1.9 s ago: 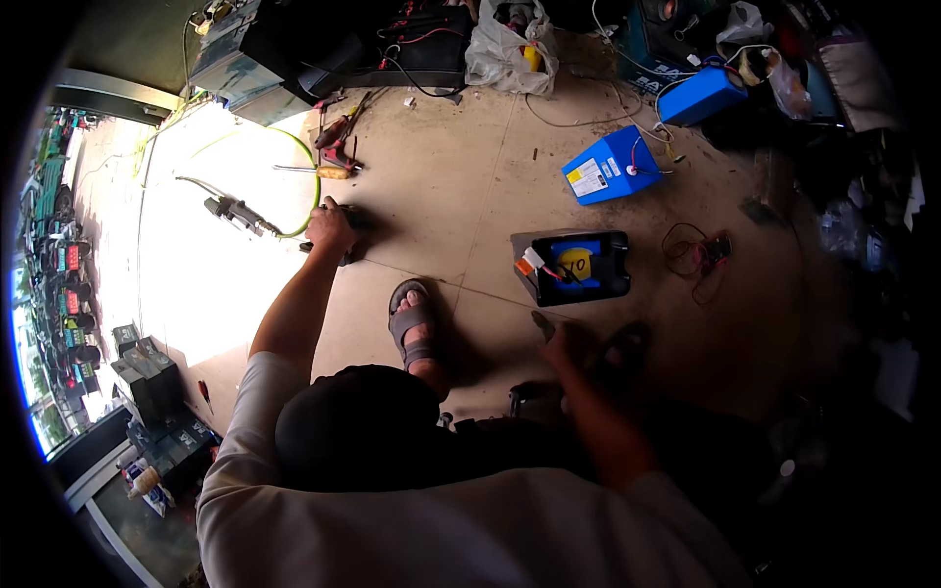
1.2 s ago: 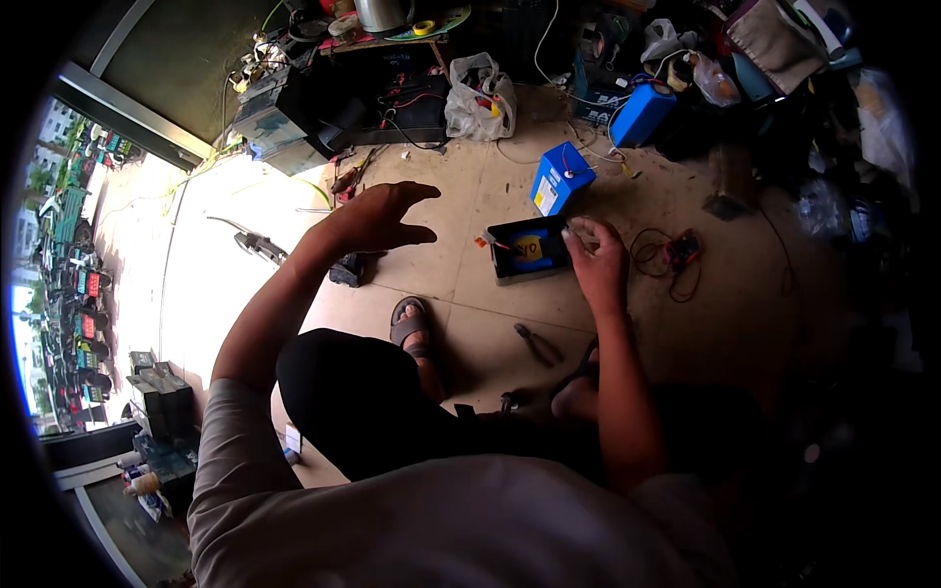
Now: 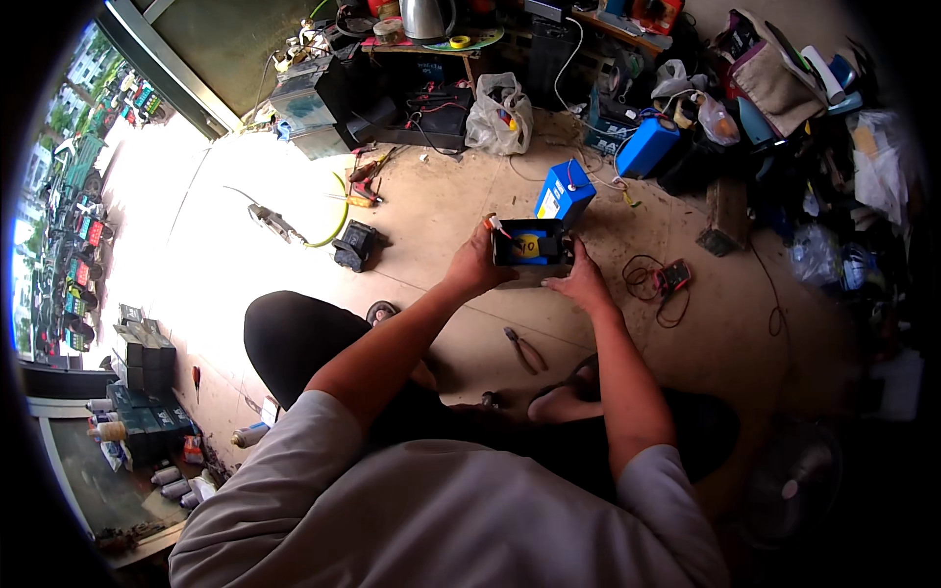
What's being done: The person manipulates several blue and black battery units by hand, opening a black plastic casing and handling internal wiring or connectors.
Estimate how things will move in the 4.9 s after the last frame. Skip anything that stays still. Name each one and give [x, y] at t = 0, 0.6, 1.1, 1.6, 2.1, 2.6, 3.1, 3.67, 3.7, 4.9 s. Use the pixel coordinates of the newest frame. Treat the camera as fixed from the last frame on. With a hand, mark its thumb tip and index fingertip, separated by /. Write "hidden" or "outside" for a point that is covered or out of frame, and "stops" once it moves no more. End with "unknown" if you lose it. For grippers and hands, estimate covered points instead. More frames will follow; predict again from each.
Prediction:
black plastic battery casing: [532, 250] [525, 256] [515, 232] [545, 303] [545, 284] [560, 305] [590, 326] [567, 306] [563, 304] [525, 251]
blue battery pack with foam pads: [531, 245] [529, 245] hidden hidden hidden [503, 268] [533, 280] [507, 227] [505, 220] [514, 224]
left hand: [514, 275]/[498, 224] [523, 267]/[503, 218] [423, 136]/[465, 139] [496, 269]/[530, 268] [517, 279]/[547, 280] [536, 292]/[571, 297] [523, 277]/[554, 291] [505, 233]/[518, 232] [504, 225]/[513, 221] [518, 257]/[498, 206]
right hand: [546, 281]/[571, 231] [534, 293]/[537, 249] [599, 282]/[564, 248] [570, 303]/[582, 290] [550, 260]/[569, 267] [589, 285]/[594, 286] [628, 330]/[631, 333] [578, 326]/[595, 287] [571, 317]/[587, 278] [511, 277]/[526, 223]

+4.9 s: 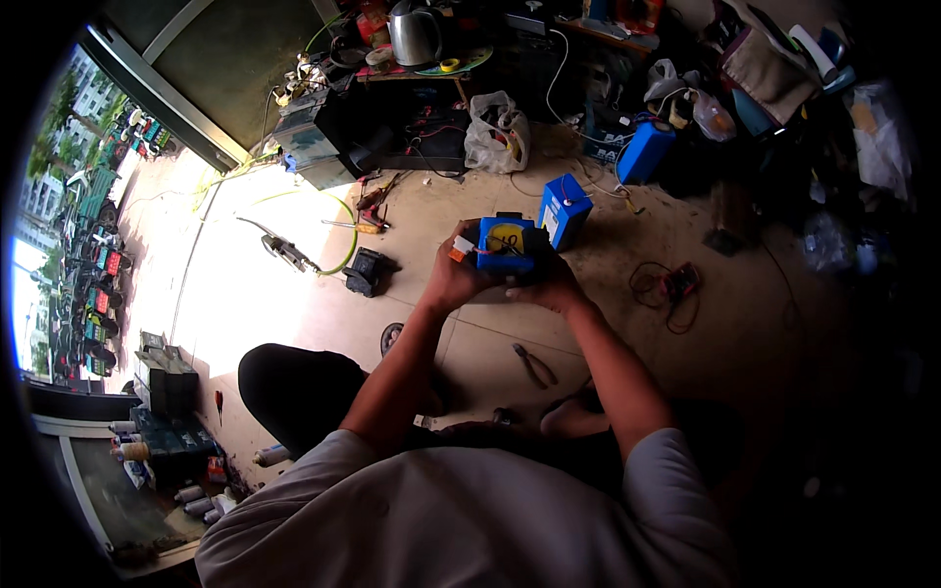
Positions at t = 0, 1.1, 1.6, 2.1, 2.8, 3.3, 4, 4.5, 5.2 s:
black plastic battery casing: [523, 269] [482, 284] [487, 293] [535, 276] [495, 282] [492, 280] [484, 272] [472, 293] [472, 293]
blue battery pack with foam pads: [506, 245] [462, 221] [478, 228] [534, 233] [490, 221] [479, 218] [435, 198] [472, 245] [558, 285]
left hand: [513, 277]/[490, 228] [481, 256]/[456, 209] [491, 265]/[461, 221] [527, 270]/[499, 206] [508, 247]/[463, 217] [496, 248]/[458, 216] [459, 218]/[423, 170] [423, 207]/[434, 171] [531, 239]/[556, 228]
right hand: [511, 296]/[523, 242] [496, 283]/[493, 221] [505, 300]/[497, 239] [499, 297]/[497, 247] [472, 307]/[510, 252] [472, 303]/[513, 254] [486, 305]/[518, 252] [572, 265]/[550, 236] [597, 328]/[603, 300]

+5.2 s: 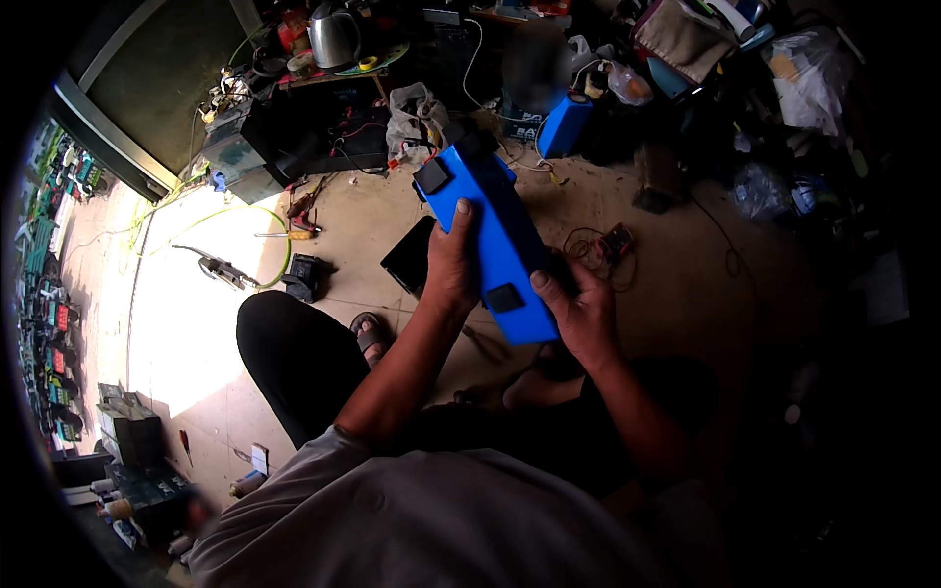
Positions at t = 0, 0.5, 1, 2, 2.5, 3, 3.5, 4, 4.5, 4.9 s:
blue battery pack with foam pads: [493, 243] [480, 234] [477, 235] [550, 267] [557, 275] [594, 265] [563, 271] [576, 260] [617, 275] [598, 290]
left hand: [459, 200]/[483, 194] [440, 191]/[472, 182] [439, 196]/[472, 186] [565, 285]/[534, 236] [561, 258]/[547, 229] [560, 253]/[556, 276] [530, 253]/[549, 274] [531, 246]/[545, 268] [575, 264]/[594, 282] [571, 269]/[582, 268]
right hand: [537, 274]/[539, 251] [548, 250]/[542, 238] [534, 268]/[537, 260] [564, 278]/[577, 219] [581, 232]/[583, 216] [646, 210]/[632, 200] [563, 218]/[590, 203] [560, 245]/[576, 226] [594, 291]/[625, 240] [561, 321]/[601, 247]

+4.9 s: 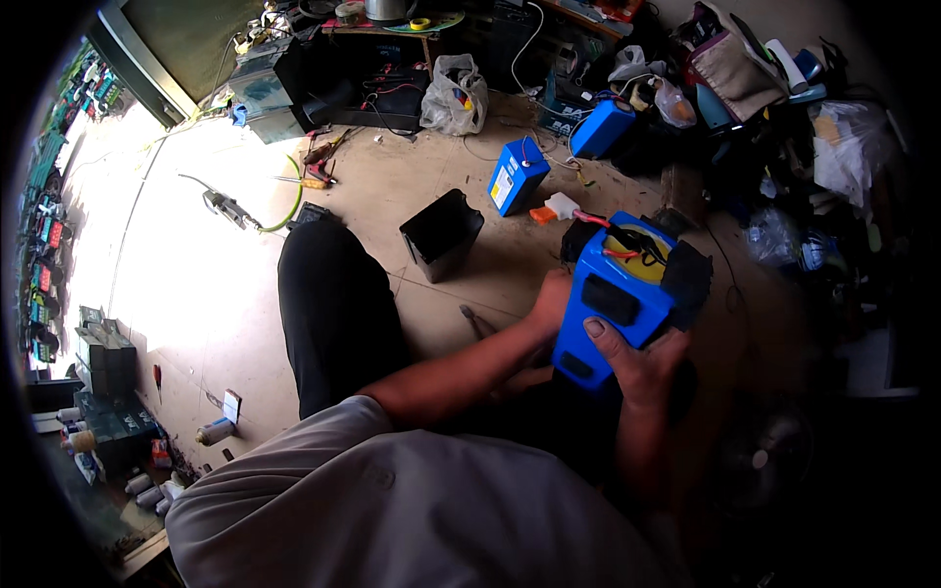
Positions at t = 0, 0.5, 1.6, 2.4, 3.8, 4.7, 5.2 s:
blue battery pack with foam pads: [620, 301] [651, 299] [529, 266] [517, 269] [567, 254] [550, 268] [550, 268]
small black foam pad: hidden [547, 252] hidden hidden hidden [513, 162] [493, 133]
left hand: [593, 273]/[602, 275] [544, 204]/[561, 234] [553, 289]/[518, 252] [543, 291]/[508, 253] [577, 258]/[551, 225] [522, 134]/[528, 157] [487, 114]/[497, 140]
right hand: [592, 326]/[642, 262] [691, 281]/[701, 256] [530, 277]/[546, 258] [528, 305]/[525, 310] [605, 226]/[597, 231] [588, 152]/[591, 151] [479, 144]/[480, 122]

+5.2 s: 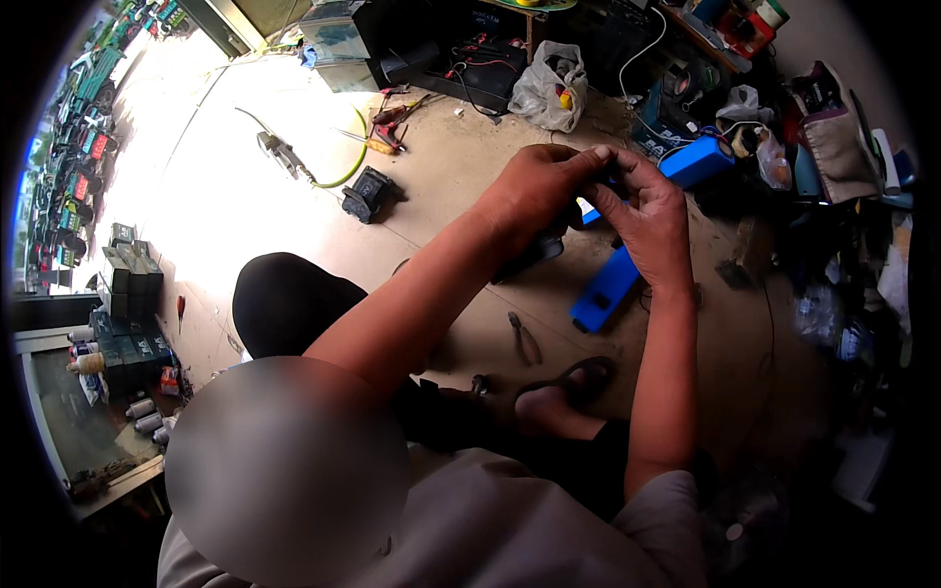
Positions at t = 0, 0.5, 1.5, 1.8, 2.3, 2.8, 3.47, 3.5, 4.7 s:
black plastic battery casing: [532, 257] [532, 257] [532, 257] [532, 257] [532, 257] [493, 257] stops
blue battery pack with white label: [590, 210] [590, 210] [599, 197] [599, 197] [628, 211] [528, 226] [504, 245] [503, 247] [513, 256]
small black foam pad: [606, 173] [516, 123] [516, 104] [510, 105] [460, 167] [454, 214] [475, 224] stops
left hand: [606, 151]/[605, 180] [504, 106]/[512, 119] [499, 92]/[516, 116] [493, 92]/[511, 111] [457, 161]/[461, 173] [456, 210]/[456, 220] [482, 227]/[467, 225] [484, 228]/[468, 225] [485, 225]/[474, 220]
right hand: [588, 185]/[592, 154] [661, 189]/[680, 171] [599, 207]/[633, 187] [606, 204]/[630, 192] [662, 231]/[682, 177] [613, 257]/[600, 175] [565, 253]/[530, 206] [563, 254]/[529, 207] [538, 267]/[521, 238]

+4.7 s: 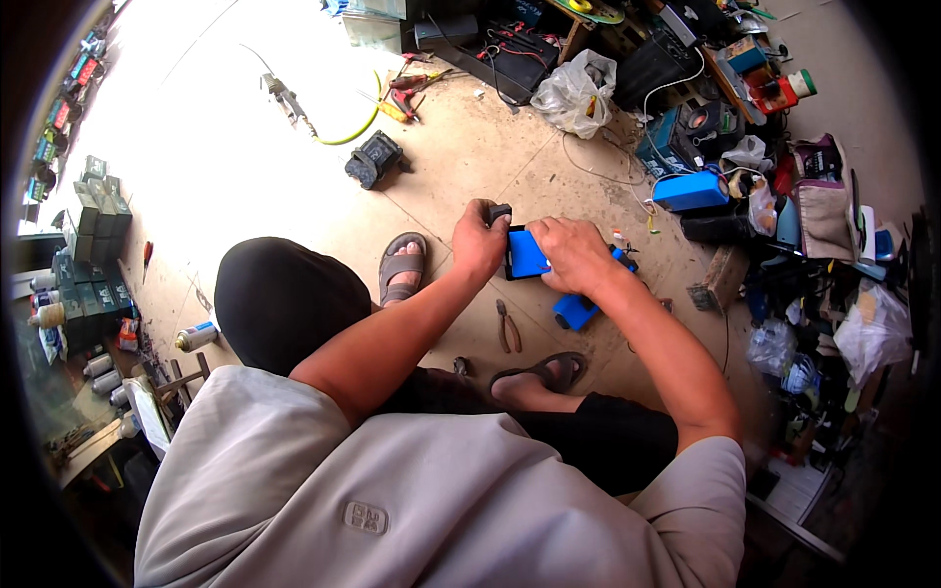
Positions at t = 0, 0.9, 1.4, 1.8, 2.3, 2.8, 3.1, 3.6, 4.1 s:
black plastic battery casing: [518, 254] [545, 270] [545, 270] [550, 256] [546, 251] [547, 247] [544, 242] [549, 243] [551, 243]
blue battery pack with white label: [529, 251] [538, 256] [538, 256] [548, 250] stops
small black foam pad: [498, 213] [499, 199] [589, 245] [599, 258] [576, 256] [569, 251] [567, 252] [563, 235] hidden
left hand: [505, 216]/[493, 208] [511, 206]/[498, 195] [588, 251]/[586, 225] [550, 259]/[536, 239] [542, 252]/[532, 244] [548, 253]/[535, 246] [536, 255]/[528, 253] stops
right hand: [551, 266]/[541, 237] [581, 278]/[596, 258] [585, 269]/[598, 233] [595, 273]/[606, 250] [575, 265]/[585, 251] [567, 262]/[578, 248] [567, 262]/[574, 248] [575, 251]/[571, 255] [576, 252]/[572, 255]

